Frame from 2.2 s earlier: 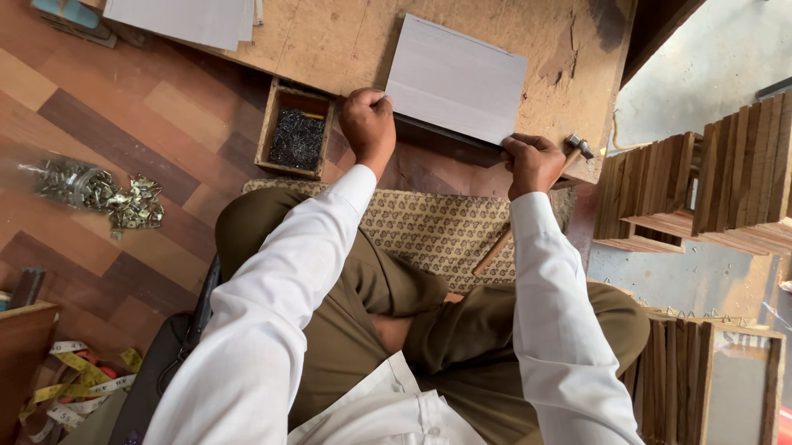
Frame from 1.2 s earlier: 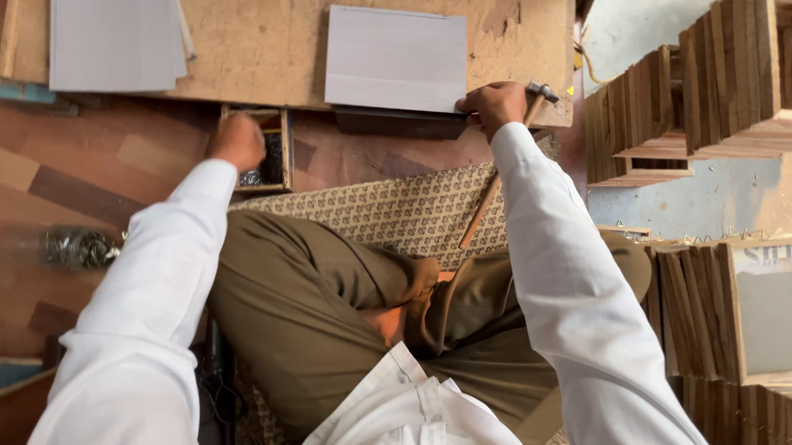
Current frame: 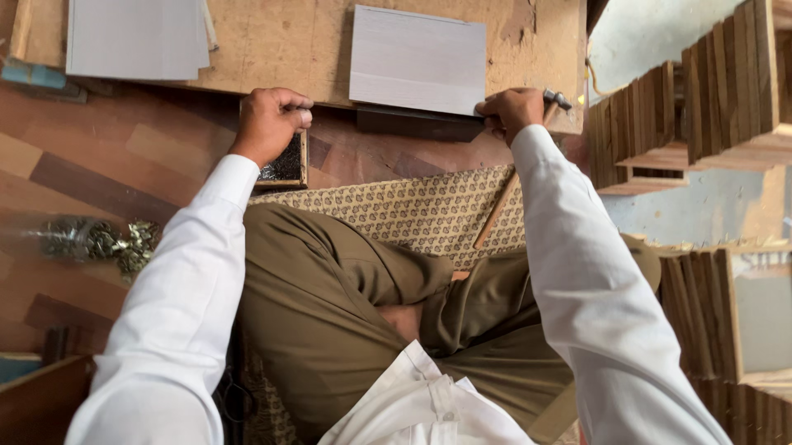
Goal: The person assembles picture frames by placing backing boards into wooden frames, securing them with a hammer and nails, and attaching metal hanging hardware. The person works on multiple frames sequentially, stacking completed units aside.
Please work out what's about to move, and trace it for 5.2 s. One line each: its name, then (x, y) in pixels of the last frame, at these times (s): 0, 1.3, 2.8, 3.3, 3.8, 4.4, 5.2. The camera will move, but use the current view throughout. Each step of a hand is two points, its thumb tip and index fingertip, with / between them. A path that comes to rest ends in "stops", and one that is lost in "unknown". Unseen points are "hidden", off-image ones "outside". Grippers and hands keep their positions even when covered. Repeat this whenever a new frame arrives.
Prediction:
wooden picture frame with grey backing board: (417, 59) (447, 68) (424, 63) (423, 62) (420, 60) (421, 58) (451, 64)
wooden-handled hammer: (519, 171) (533, 157) (493, 169) (521, 138) (487, 165) (492, 166) (457, 164)
small dark nail: (303, 108) (462, 100) hidden hidden hidden hidden hidden
left hand: (302, 112)/(309, 104) (461, 104)/(465, 102) (462, 98)/(465, 102) (452, 89)/(454, 89) (450, 100)/(453, 102) (451, 96)/(456, 100) (382, 103)/(377, 107)
right hand: (482, 105)/(484, 102) (497, 197)/(517, 178) (492, 229)/(496, 214) (510, 221)/(520, 203) (487, 225)/(487, 217) (487, 226)/(494, 217) (462, 216)/(464, 209)

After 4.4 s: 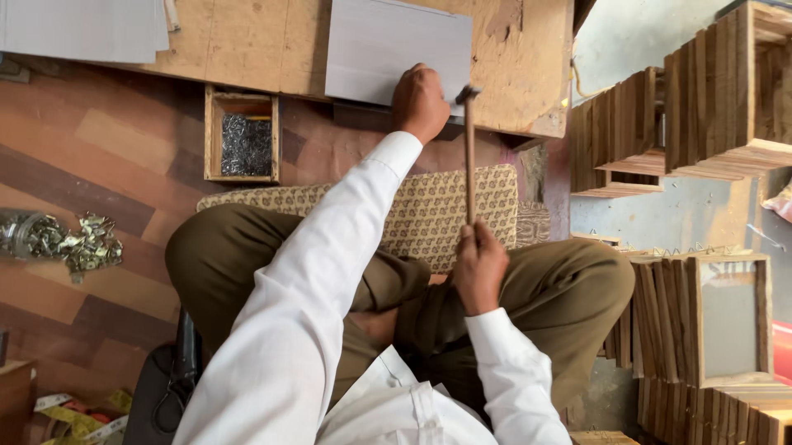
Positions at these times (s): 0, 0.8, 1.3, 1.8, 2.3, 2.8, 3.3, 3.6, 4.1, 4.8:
wooden picture frame with grey backing board: (398, 54) (430, 63) (430, 63) (430, 63) (430, 63) (430, 63) (433, 61) (429, 59) stops
wooden-handled hammer: (470, 171) (433, 164) (431, 158) (426, 160) (427, 158) (427, 159) (428, 162) (427, 161) (423, 148) (411, 155)
small dark nail: hidden hidden hidden hidden (264, 105) (370, 90) (370, 88) (371, 93) (373, 91) hidden
left hand: (432, 94)/(436, 98) (358, 99)/(353, 103) (249, 117)/(253, 117) (245, 157)/(255, 155) (272, 107)/(275, 104) (367, 91)/(369, 90) (365, 92)/(369, 93) (371, 94)/(371, 94) (374, 92)/(373, 93) (364, 96)/(369, 72)
right hand: (464, 231)/(471, 222) (439, 219)/(442, 212) (436, 217)/(435, 209) (433, 219)/(436, 210) (434, 218)/(435, 208) (434, 219)/(434, 212) (433, 220)/(434, 211) (435, 218)/(438, 209) (438, 219)/(441, 200) (426, 214)/(429, 202)

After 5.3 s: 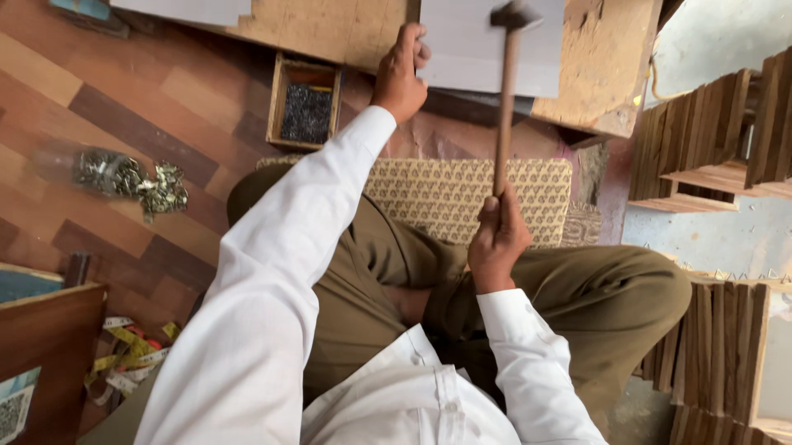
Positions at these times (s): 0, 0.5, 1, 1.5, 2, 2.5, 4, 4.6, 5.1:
wooden picture frame with grey backing board: (490, 40) (490, 38) (489, 36) (485, 29) (473, 21) stops
wooden-handled hammer: (505, 117) (485, 128) (578, 146) (569, 144) (564, 140) (564, 137) (553, 142) (558, 138) (557, 135)
small dark nail: hidden hidden hidden hidden hidden hidden (332, 79) (466, 70) (464, 75)
left hand: (422, 75)/(423, 28) (422, 71)/(424, 25) (419, 73)/(415, 78) (484, 75)/(480, 73) (440, 57)/(431, 16) (251, 81)/(245, 67) (343, 84)/(349, 84) (469, 74)/(469, 77) (464, 79)/(466, 77)
right hand: (495, 198)/(504, 179) (489, 200)/(497, 184) (563, 178)/(545, 177) (542, 175)/(526, 173) (532, 173)/(525, 178) (529, 167)/(527, 176) (520, 177)/(515, 180) (519, 177)/(516, 180) (535, 174)/(517, 175)

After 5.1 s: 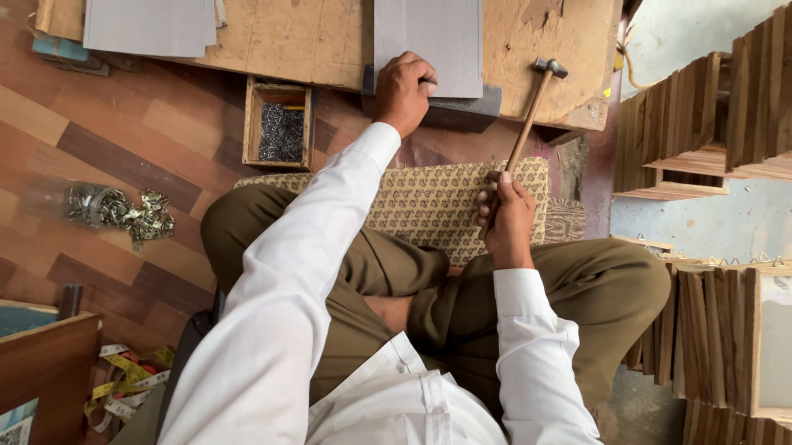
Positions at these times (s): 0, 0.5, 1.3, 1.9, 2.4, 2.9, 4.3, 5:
wooden picture frame with grey backing board: (428, 33) (427, 34) (428, 34) (426, 33) (425, 28) (437, 45) (440, 52) (440, 52)
wooden-handled hammer: (523, 133) (471, 141) (478, 139) (475, 141) (503, 145) (522, 152) (515, 157) (520, 151)
left hand: (429, 85)/(430, 84) (430, 85)/(430, 89) (412, 81)/(416, 82) (415, 79)/(417, 79) (410, 73)/(410, 63) (419, 90)/(406, 86) (430, 104)/(438, 126) (137, 252)/(123, 246)
right hand: (506, 173)/(489, 176) (472, 208)/(483, 193) (480, 207)/(491, 188) (482, 209)/(485, 195) (492, 205)/(484, 201) (507, 196)/(529, 184) (486, 198)/(479, 192) (468, 195)/(465, 194)

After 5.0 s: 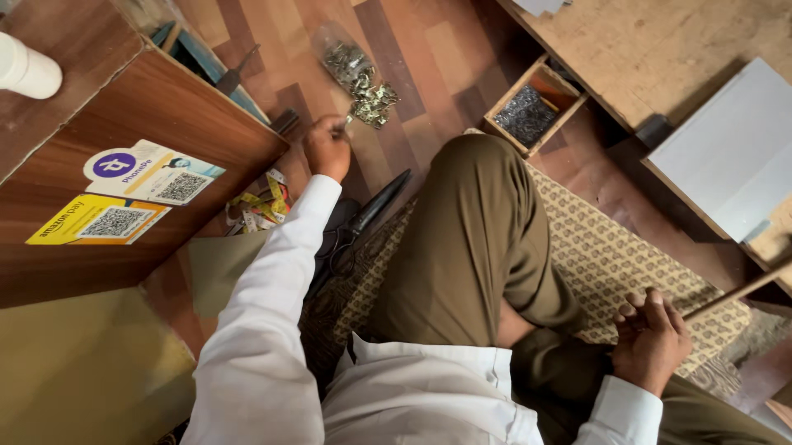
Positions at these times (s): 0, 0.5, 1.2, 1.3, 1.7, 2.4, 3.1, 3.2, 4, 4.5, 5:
wooden picture frame with grey backing board: (730, 151) (730, 151) (730, 151) (730, 151) (730, 151) (734, 169) stops
small metal hanger: hidden (368, 115) (481, 112) (579, 168) (625, 192) (688, 225) (683, 225) stops
left hand: (348, 128)/(345, 117) (379, 125)/(377, 119) (463, 110)/(463, 88) (558, 167)/(567, 144) (656, 229)/(656, 231) (673, 217)/(673, 217) stops
right hand: (656, 293)/(651, 290) (651, 294)/(645, 290) (632, 280)/(634, 270) (635, 270)/(645, 255) (680, 277)/(671, 274) (690, 231)/(684, 231) (688, 234)/(682, 231) (688, 231)/(681, 229) (685, 226)/(676, 225) stops

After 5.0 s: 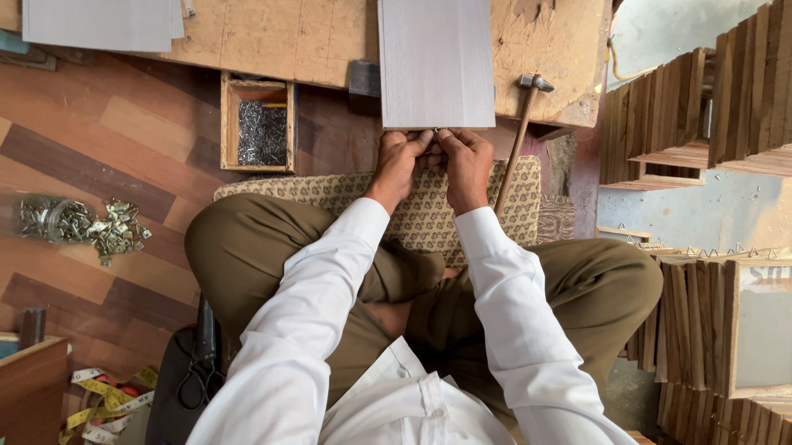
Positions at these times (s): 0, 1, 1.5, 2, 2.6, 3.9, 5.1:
wooden picture frame with grey backing board: (437, 61) (438, 20) stops
wooden-handled hammer: (514, 155) (491, 175) (486, 171) (500, 166) (492, 167) (496, 170) (478, 150)
small metal hanger: (434, 130) (438, 94) (438, 94) (438, 94) (438, 94) (438, 94) hidden
left hand: (429, 131)/(434, 129) (269, 132)/(265, 124) (264, 141)/(272, 138) (262, 140)/(276, 133) (273, 138)/(275, 135) (430, 74)/(432, 73) (431, 77)/(432, 79)
right hand: (443, 129)/(435, 130) (467, 249)/(481, 214) (464, 237)/(476, 207) (473, 225)/(486, 196) (468, 220)/(480, 196) (475, 214)/(470, 208) (484, 207)/(493, 196)

